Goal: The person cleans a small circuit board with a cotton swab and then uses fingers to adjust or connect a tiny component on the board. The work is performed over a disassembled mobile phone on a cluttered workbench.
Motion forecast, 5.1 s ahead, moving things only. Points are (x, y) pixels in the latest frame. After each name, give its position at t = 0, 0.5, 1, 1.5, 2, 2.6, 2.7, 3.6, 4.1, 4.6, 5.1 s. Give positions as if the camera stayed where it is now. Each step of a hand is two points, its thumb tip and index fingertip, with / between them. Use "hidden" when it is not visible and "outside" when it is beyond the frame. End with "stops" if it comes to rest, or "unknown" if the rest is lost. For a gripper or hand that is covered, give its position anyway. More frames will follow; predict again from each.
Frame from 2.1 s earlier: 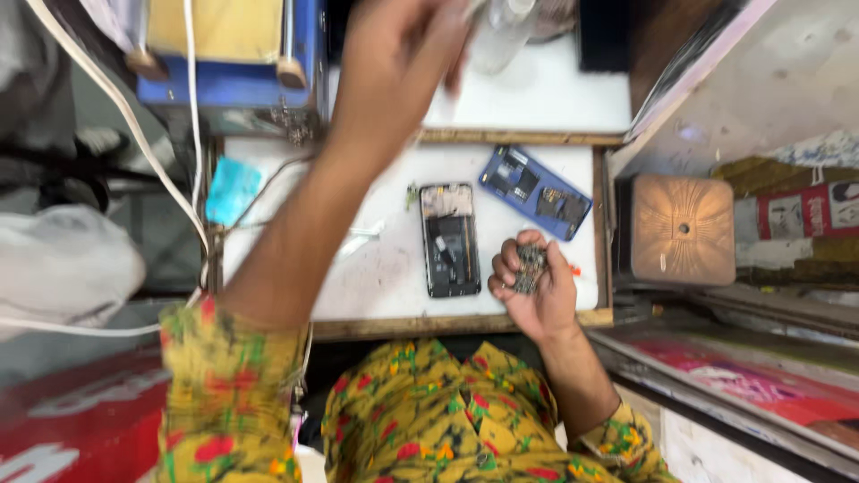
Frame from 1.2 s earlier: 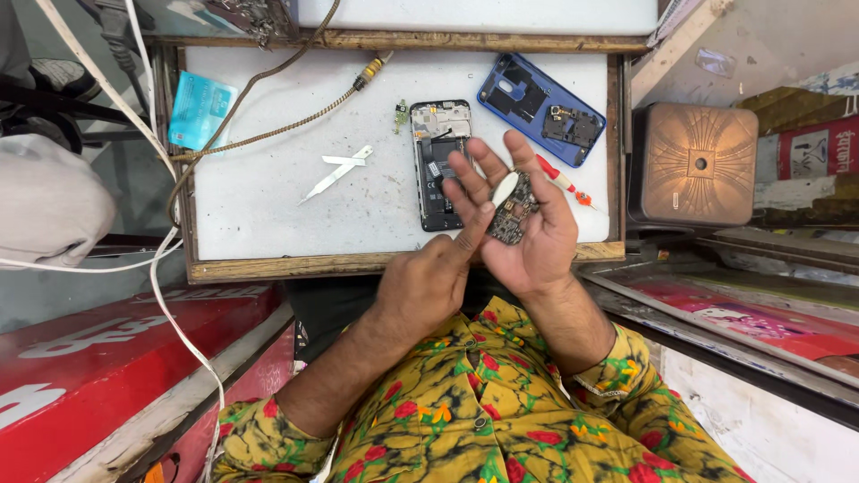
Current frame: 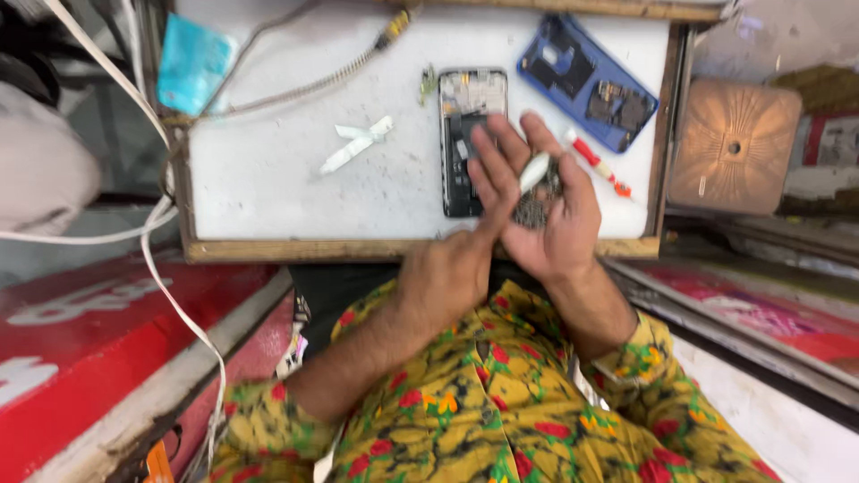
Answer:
small dark circuit board: (538, 199) (549, 172) (540, 184) (557, 198) (560, 197) (546, 200) (546, 193) (543, 219) (511, 230) (489, 222) (469, 211)
white toothbrush: (510, 208) (439, 246) (482, 226) (488, 252) (492, 244) (485, 240) (488, 220) (259, 125) (254, 146) stops
left hand: (485, 260)/(507, 208) (450, 279)/(443, 224) (473, 262)/(498, 207) (477, 272)/(512, 220) (477, 272)/(515, 217) (474, 264)/(509, 208) (474, 266)/(509, 211) (266, 167)/(255, 124) (480, 281)/(491, 218) (484, 263)/(482, 207) (464, 242)/(438, 163)
right hand: (583, 152)/(541, 112) (593, 132)/(553, 104) (579, 154)/(553, 118) (585, 160)/(552, 105) (593, 159)/(557, 109) (577, 155)/(537, 105) (581, 156)/(543, 112) (588, 173)/(538, 124) (571, 169)/(493, 135) (492, 244)/(450, 209) (501, 215)/(487, 230)

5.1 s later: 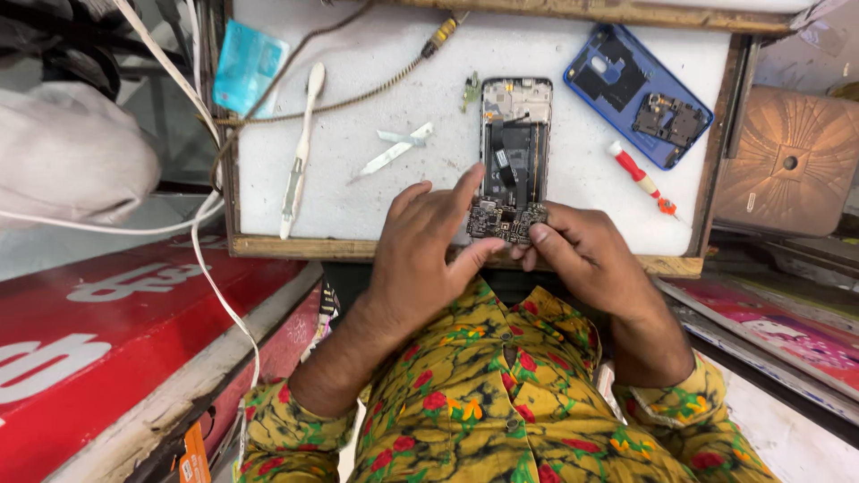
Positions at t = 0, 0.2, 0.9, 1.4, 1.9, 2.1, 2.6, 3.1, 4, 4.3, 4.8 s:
small dark circuit board: (507, 221) (515, 221) (594, 197) (603, 206) (596, 206) (599, 211) (601, 216) (602, 217) (601, 218) (598, 210) (593, 210)
white toothbrush: (301, 150) (301, 150) (298, 134) (257, 218) (535, 261) (532, 262) (519, 257) (511, 229) (513, 232) (516, 244) (534, 273)
left hand: (500, 253)/(481, 173) (502, 255)/(495, 185) (327, 152)/(288, 110) (267, 229)/(248, 201) (510, 287)/(541, 249) (507, 284)/(550, 253) (503, 289)/(547, 253) (503, 270)/(551, 220) (495, 273)/(530, 226) (504, 281)/(534, 245) (518, 295)/(566, 251)
right hand: (539, 227)/(524, 240) (544, 223)/(531, 235) (640, 179)/(606, 166) (630, 178)/(614, 160) (670, 175)/(616, 158) (678, 179)/(623, 164) (678, 180)/(628, 164) (685, 181)/(629, 164) (686, 179)/(625, 166) (686, 178)/(623, 167) (687, 181)/(623, 175)

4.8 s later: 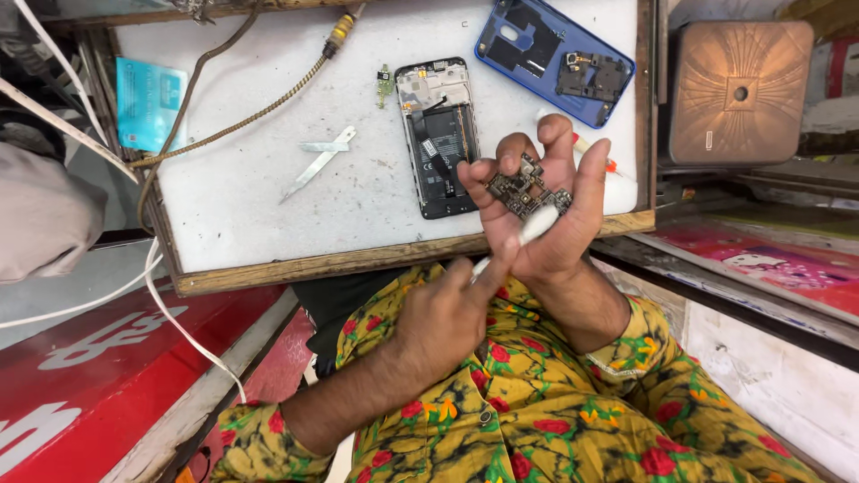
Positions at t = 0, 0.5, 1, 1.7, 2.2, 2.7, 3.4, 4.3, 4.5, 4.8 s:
small dark circuit board: (529, 190) (536, 200) (544, 190) (534, 180) (508, 196) (493, 205) (497, 250) (559, 206) (540, 179) (504, 184)
white toothbrush: (490, 260) (481, 253) (503, 255) (508, 240) (454, 189) (469, 193) (418, 240) (335, 190) (245, 157) (223, 159)
left hand: (476, 286)/(511, 235) (467, 281)/(497, 236) (495, 291)/(528, 238) (501, 286)/(527, 227) (484, 238)/(439, 173) (480, 231)/(467, 161) (408, 265)/(470, 235) (324, 227)/(350, 174) (247, 177)/(238, 150) (338, 167)/(323, 140)
right hand: (614, 147)/(550, 151) (620, 152)/(555, 156) (621, 139)/(553, 172) (625, 143)/(555, 152) (540, 177)/(564, 112) (551, 150)/(471, 128) (505, 264)/(442, 190) (552, 222)/(542, 142) (534, 191)/(522, 165) (504, 191)/(488, 168)

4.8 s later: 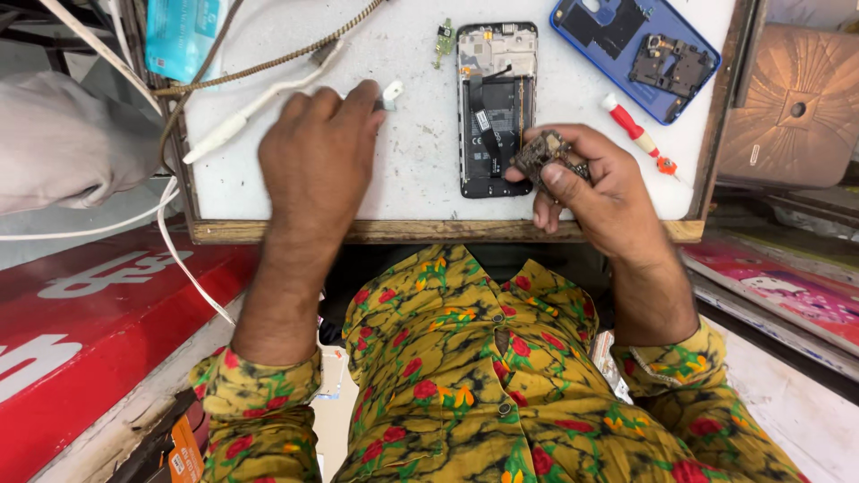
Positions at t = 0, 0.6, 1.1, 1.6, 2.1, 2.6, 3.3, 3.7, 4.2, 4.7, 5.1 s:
small dark circuit board: (550, 162) (537, 162) (542, 147) (549, 150) (545, 175) (549, 176) (548, 183) (548, 185) (550, 182) stops
small flat metal blade: (373, 97) (381, 92) (404, 117) hidden hidden hidden hidden (487, 154) hidden hidden hidden
left hand: (373, 123)/(361, 91) (361, 108)/(349, 97) (378, 133)/(373, 131) (402, 166)/(386, 167) (498, 173)/(500, 154) (495, 180)/(508, 147) (498, 175)/(500, 156) (492, 202)/(487, 178) (504, 169)/(505, 150) (507, 167)/(509, 148) (509, 168)/(512, 147)
right hand: (550, 170)/(534, 143) (529, 172)/(532, 130) (563, 160)/(543, 106) (556, 165)/(550, 131) (539, 176)/(539, 167) (536, 173)/(536, 164) (531, 182)/(532, 175) (534, 183)/(536, 176) (534, 178)/(535, 169) stops

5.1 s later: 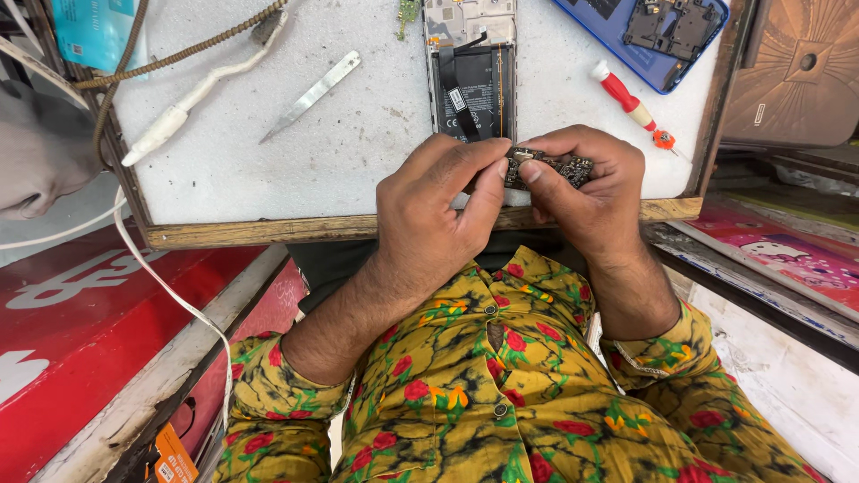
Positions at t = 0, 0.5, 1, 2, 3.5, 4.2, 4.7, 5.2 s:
small dark circuit board: (548, 168) (552, 176) (536, 194) (549, 159) (543, 180) (553, 174) (562, 174) (560, 173)
left hand: (497, 165)/(499, 143) (506, 170)/(509, 148) (495, 195)/(498, 185) (509, 156)/(517, 132) (517, 181)/(527, 171) (511, 186)/(514, 154) (519, 174)/(522, 149) (507, 182)/(526, 145)
right hand: (530, 166)/(529, 155) (530, 170)/(529, 162) (515, 194)/(511, 189) (530, 158)/(526, 146) (530, 175)/(531, 174) (542, 177)/(542, 163) (539, 170)/(542, 158) (539, 170)/(541, 158)

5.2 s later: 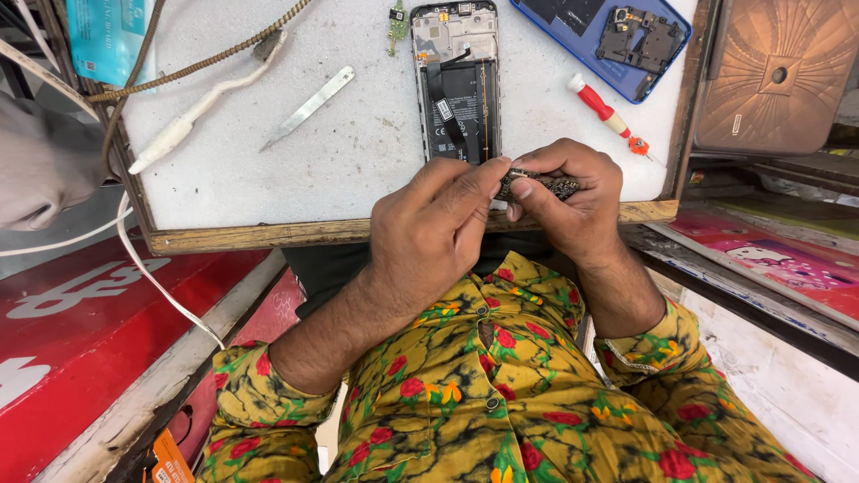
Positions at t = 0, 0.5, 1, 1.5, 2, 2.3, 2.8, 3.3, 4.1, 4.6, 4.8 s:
small dark circuit board: (538, 185) (540, 186) (541, 188) (544, 195) (544, 197) (545, 193) (547, 192) (550, 191) (549, 193) (549, 202) (546, 204)
left hand: (487, 194)/(502, 160) (491, 188)/(501, 158) (484, 197)/(509, 158) (498, 194)/(513, 173) (502, 200)/(509, 182) (500, 198)/(495, 177) (504, 193)/(504, 172) (490, 200)/(510, 163) (492, 199)/(515, 169) (495, 199)/(510, 184) (496, 200)/(509, 186)
right hand: (519, 183)/(521, 172) (520, 183)/(522, 173) (518, 186)/(521, 179) (519, 193)/(524, 188) (521, 196)/(527, 194) (530, 196)/(529, 185) (521, 192)/(524, 182) (521, 187)/(524, 179) (518, 191)/(525, 185) (515, 200)/(521, 193) (516, 201)/(522, 194)

